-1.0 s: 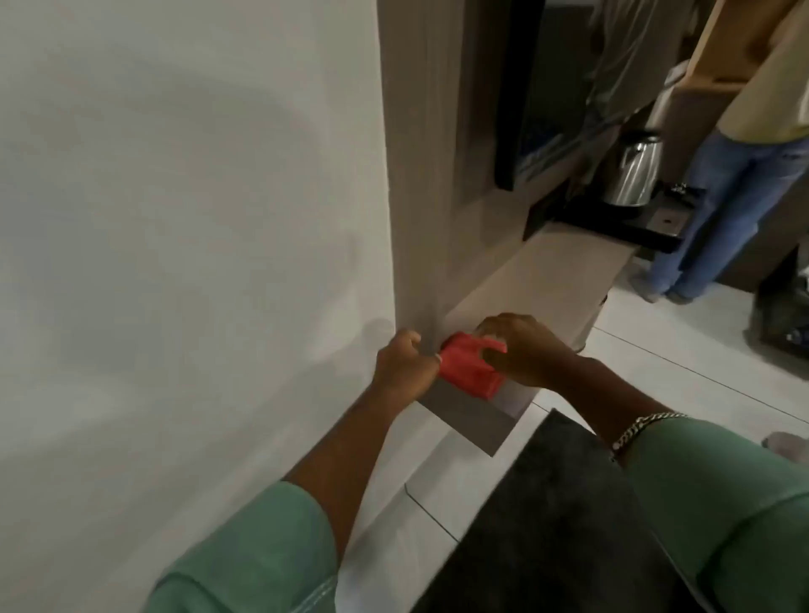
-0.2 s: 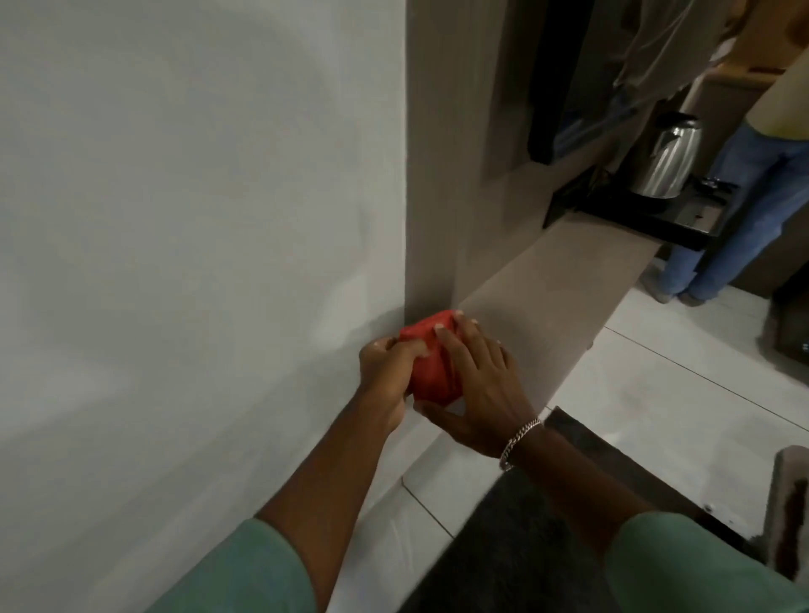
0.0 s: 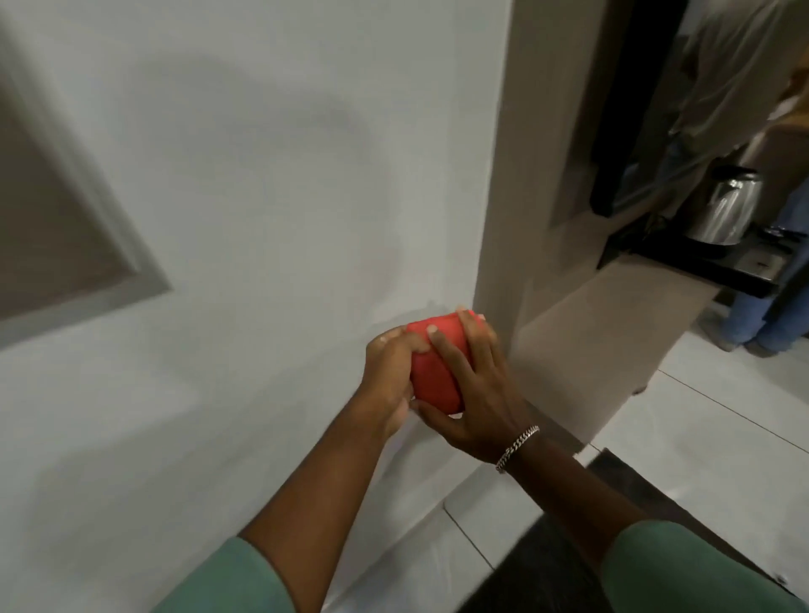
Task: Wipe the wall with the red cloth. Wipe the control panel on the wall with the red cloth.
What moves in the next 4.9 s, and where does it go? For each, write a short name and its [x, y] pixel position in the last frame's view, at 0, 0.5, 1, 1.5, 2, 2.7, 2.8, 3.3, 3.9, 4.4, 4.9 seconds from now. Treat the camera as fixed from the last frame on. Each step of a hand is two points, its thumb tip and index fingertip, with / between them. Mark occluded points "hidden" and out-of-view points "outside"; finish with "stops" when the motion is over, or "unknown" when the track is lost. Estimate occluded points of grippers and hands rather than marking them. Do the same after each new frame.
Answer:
red cloth: [441, 361] outside hidden hidden hidden outside outside outside outside outside outside
left hand: [427, 349]/[436, 335] outside unknown
right hand: [410, 399]/[430, 327] outside unknown

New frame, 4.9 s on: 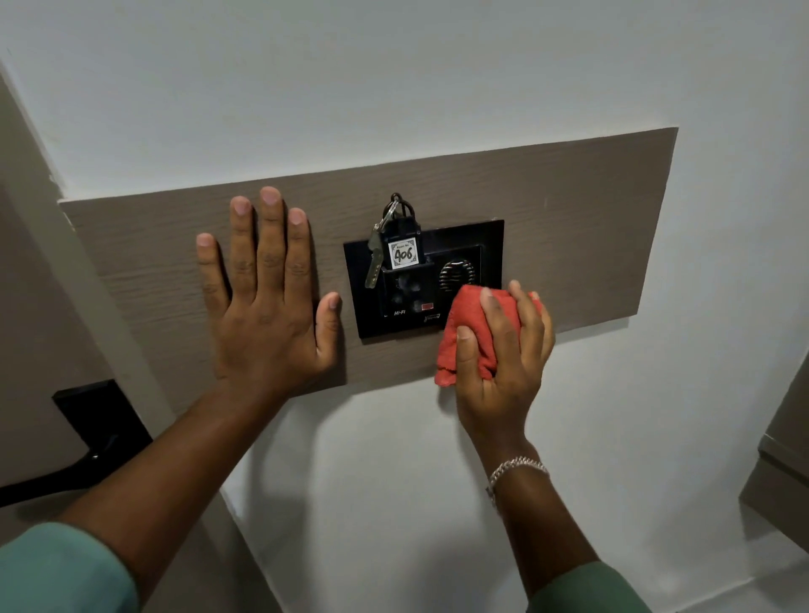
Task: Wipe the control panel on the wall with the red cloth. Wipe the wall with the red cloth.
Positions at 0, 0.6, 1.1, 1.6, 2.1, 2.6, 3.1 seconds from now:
red cloth: [483, 331] [412, 316] [408, 305] [462, 268] [448, 321] [562, 381] outside
left hand: [327, 283]/[285, 206] [329, 283]/[286, 208] [327, 285]/[283, 208] [330, 288]/[289, 210] [415, 348]/[408, 343] [564, 368]/[570, 372] outside
right hand: [472, 326]/[490, 292] [385, 308]/[406, 267] [382, 303]/[396, 259] [469, 263]/[477, 228] [440, 327]/[474, 273] [607, 376]/[599, 347] outside

